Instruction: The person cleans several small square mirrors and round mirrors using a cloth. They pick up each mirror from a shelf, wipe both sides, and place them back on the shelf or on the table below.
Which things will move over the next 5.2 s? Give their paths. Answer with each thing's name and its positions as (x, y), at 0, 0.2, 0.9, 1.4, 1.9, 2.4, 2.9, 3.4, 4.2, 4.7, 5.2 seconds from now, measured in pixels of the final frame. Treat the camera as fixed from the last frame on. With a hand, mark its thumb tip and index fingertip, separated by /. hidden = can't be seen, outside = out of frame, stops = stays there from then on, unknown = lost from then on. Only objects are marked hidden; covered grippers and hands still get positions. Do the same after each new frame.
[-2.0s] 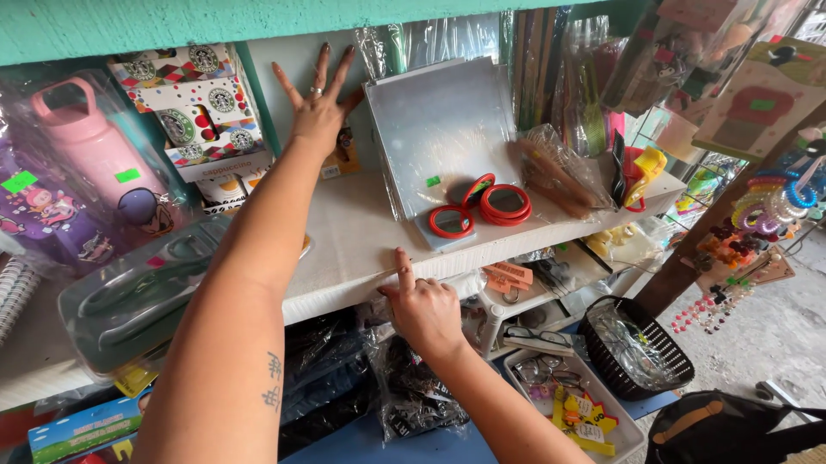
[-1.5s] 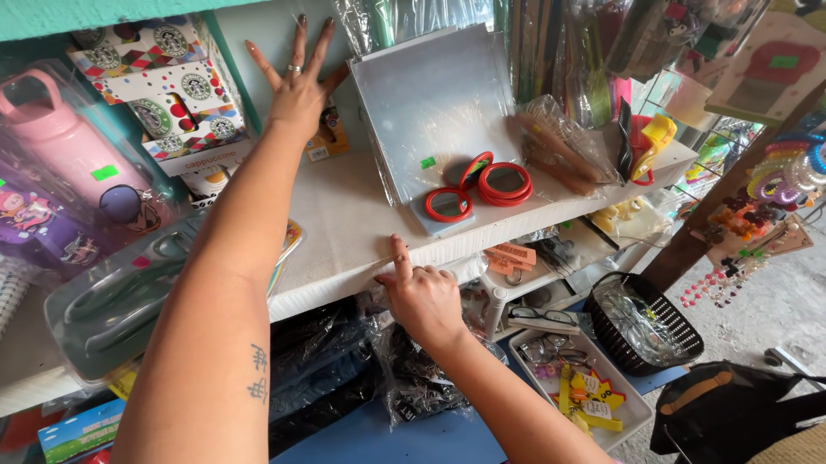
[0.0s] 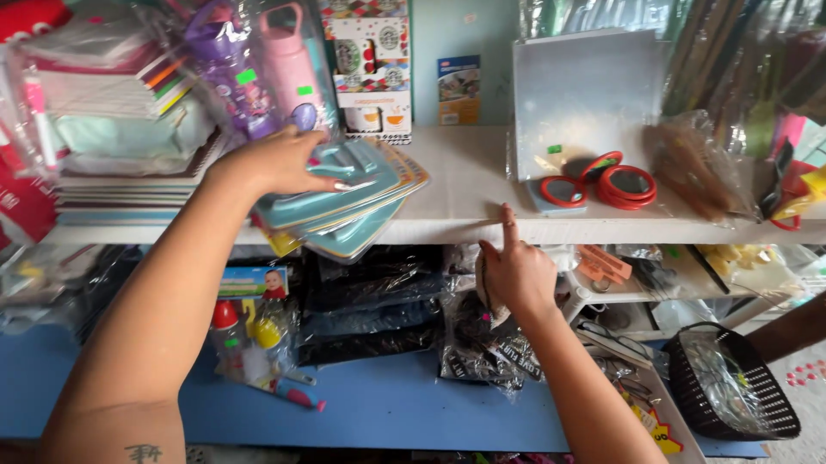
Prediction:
stack of teal peeler and knife set packs: (342, 191) (333, 189) (336, 189) (347, 194) (380, 186) (415, 106) (422, 109) (412, 91) (467, 45) (468, 53) (460, 49)
brown knitted cloth: (488, 284) (466, 306) (411, 366) stops
left hand: (340, 193)/(321, 133) (295, 183)/(262, 138) (296, 171)/(261, 161) (319, 187)/(293, 192) (353, 211)/(311, 190) (388, 150)/(341, 113) (416, 171)/(363, 130) (426, 133)/(372, 122) (464, 86)/(418, 68) (467, 91)/(436, 60) (455, 87)/(403, 40)
right hand: (483, 246)/(510, 203) (470, 268)/(493, 227) (386, 232)/(372, 228) (374, 193)/(359, 206) (404, 229)/(408, 216) (441, 179)/(467, 124) (441, 167)/(467, 122) (454, 162)/(502, 115) (446, 162)/(485, 112) (444, 168)/(469, 130) (439, 145)/(467, 122)

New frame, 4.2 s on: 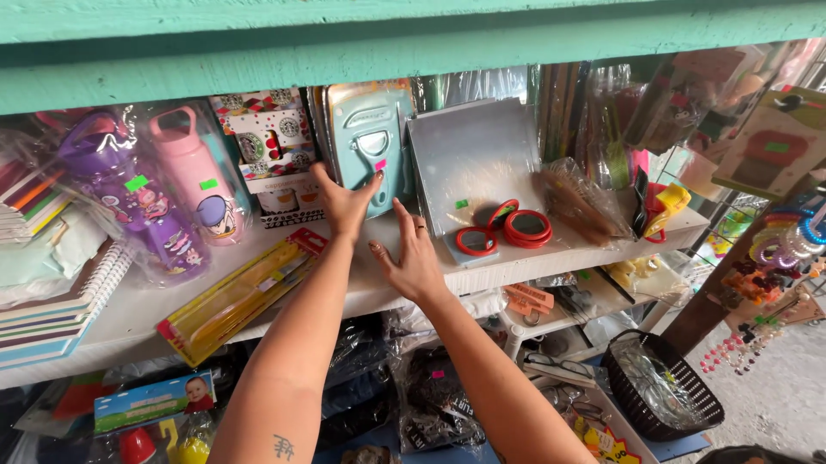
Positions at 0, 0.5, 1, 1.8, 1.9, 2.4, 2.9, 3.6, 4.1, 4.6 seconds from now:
stack of teal peeler and knife set packs: (372, 144) (377, 147) (370, 146) (367, 147) (367, 149) (369, 143) (401, 113) stops
yellow knife set pack: (243, 296) (243, 296) (243, 296) (243, 296) (243, 296) (243, 296) (281, 294) (303, 230) (372, 135) (359, 135)
left hand: (378, 174)/(335, 165) (383, 177)/(351, 154) (373, 174)/(318, 142) (368, 177)/(315, 148) (368, 179)/(316, 150) (364, 180)/(332, 145) (293, 294)/(249, 254) (324, 276)/(266, 231) (402, 171)/(335, 146) (392, 167)/(326, 151)
right hand: (372, 244)/(399, 196) (373, 248)/(390, 211) (367, 226)/(389, 202) (368, 226)/(384, 198) (366, 228)/(383, 199) (373, 215)/(383, 182) (384, 213)/(385, 185) (398, 242)/(395, 223) (407, 228)/(403, 211) (407, 231)/(401, 212)

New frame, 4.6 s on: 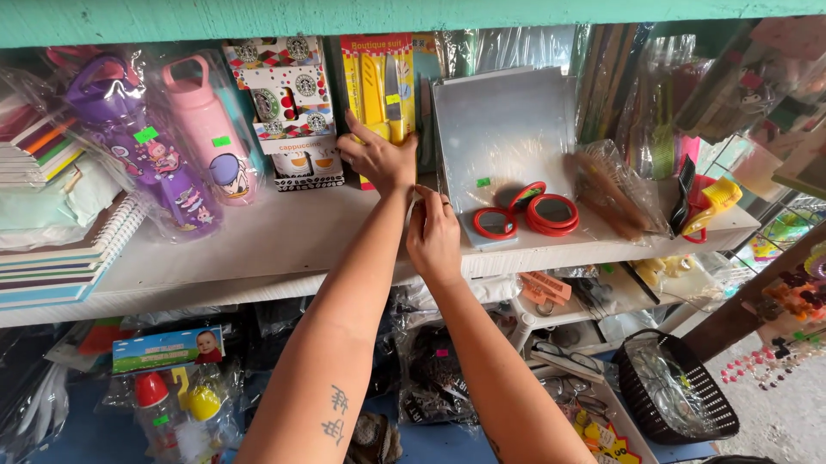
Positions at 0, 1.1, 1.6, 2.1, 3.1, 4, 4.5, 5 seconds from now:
yellow knife set pack: (379, 97) (359, 125) stops
baby bottle set pack: (174, 389) (174, 389) (174, 389) (144, 413) (137, 422) (188, 180) (244, 129) (257, 129)
left hand: (413, 136)/(343, 113) (178, 441)/(110, 453) outside (200, 416)/(104, 445) (159, 431)/(136, 433) (220, 206)/(191, 203) (291, 163)/(201, 138) (278, 150)/(201, 102)
right hand: (421, 208)/(417, 187) (423, 219)/(417, 199) (424, 219)/(420, 205) (416, 218)/(416, 204) (414, 212)/(414, 205) (408, 216)/(410, 213) stops

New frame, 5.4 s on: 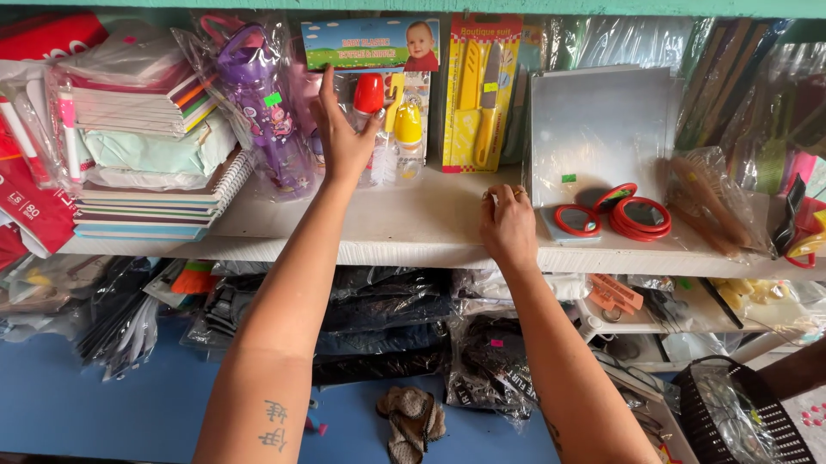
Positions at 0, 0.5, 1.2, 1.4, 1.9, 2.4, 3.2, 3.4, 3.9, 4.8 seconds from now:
pair of knives, blue-pink handled and grey: (316, 424) (316, 424) (316, 424) (316, 424) (316, 424) (316, 424) (270, 405) (270, 405) (303, 341) (447, 190)
left hand: (377, 117)/(327, 67) (380, 136)/(313, 89) (377, 146)/(325, 118) (384, 143)/(330, 117) (373, 181)/(317, 147) (290, 388)/(241, 426) (296, 405)/(261, 412) (286, 416)/(257, 417) (310, 389)/(286, 356) (430, 203)/(429, 192)
right hand: (489, 198)/(492, 191) (489, 197)/(491, 195) (489, 198)/(491, 194) (489, 198)/(491, 195) (492, 200)/(493, 199) (504, 206)/(499, 208) (495, 198)/(495, 197) (492, 196)/(492, 194) (493, 194)/(491, 190) (523, 178)/(526, 164)

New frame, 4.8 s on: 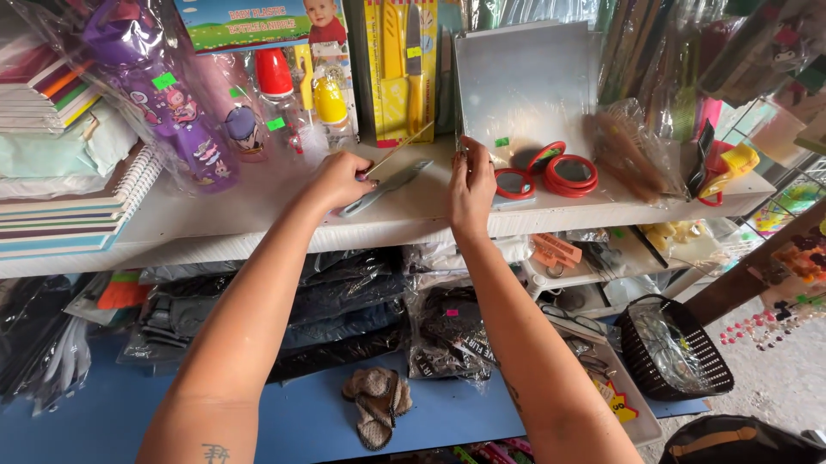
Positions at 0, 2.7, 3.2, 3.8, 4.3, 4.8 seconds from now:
pair of knives, blue-pink handled and grey: (383, 175) (369, 188) stops
round red mirror: (512, 183) (512, 183) (512, 183) (506, 180) (562, 161) (566, 156)
round red mirror with green sticker: (546, 157) (564, 157) (560, 157) (560, 153) hidden hidden
right hand: (463, 154)/(465, 139) (549, 186)/(573, 157) (543, 179)/(564, 145) (511, 190)/(511, 185) (557, 166)/(569, 154) (559, 177)/(559, 159)

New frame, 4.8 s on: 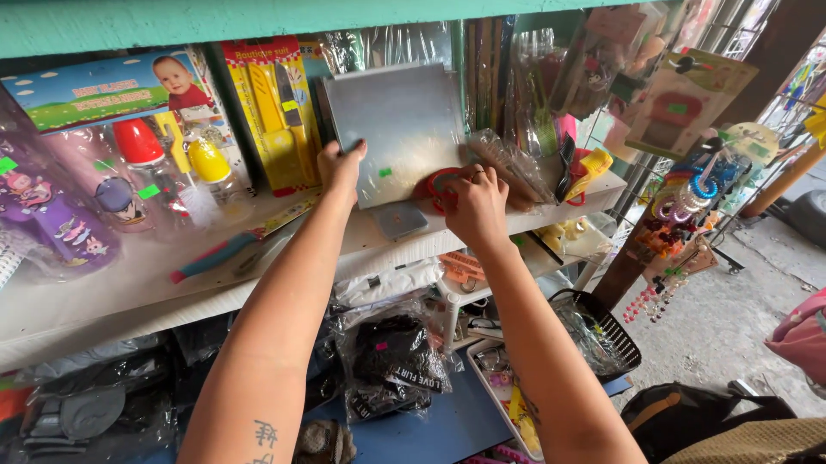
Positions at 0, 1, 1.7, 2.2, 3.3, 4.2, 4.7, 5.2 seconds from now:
brown knitted cloth: (323, 442) (323, 442) outside outside (397, 371) (177, 432) outside (280, 365)
square mirror with green sticker: (396, 135) (268, 246) (235, 378) (253, 173) (237, 373) (261, 432) (194, 434) outside
stack of wrapped square mirrors: (394, 77) (261, 245) (229, 368) (243, 173) (242, 198) stops
left hand: (369, 146)/(363, 147) (213, 272)/(211, 271) (182, 420)/(179, 408) (223, 192)/(222, 199) (156, 424)/(191, 390) outside/(219, 423) outside/(165, 455) outside
right hand: (447, 202)/(443, 186) (427, 256)/(426, 235) outside/(319, 443) outside/(348, 440) (412, 332)/(411, 324) outside/(108, 458) outside (324, 352)/(314, 323)

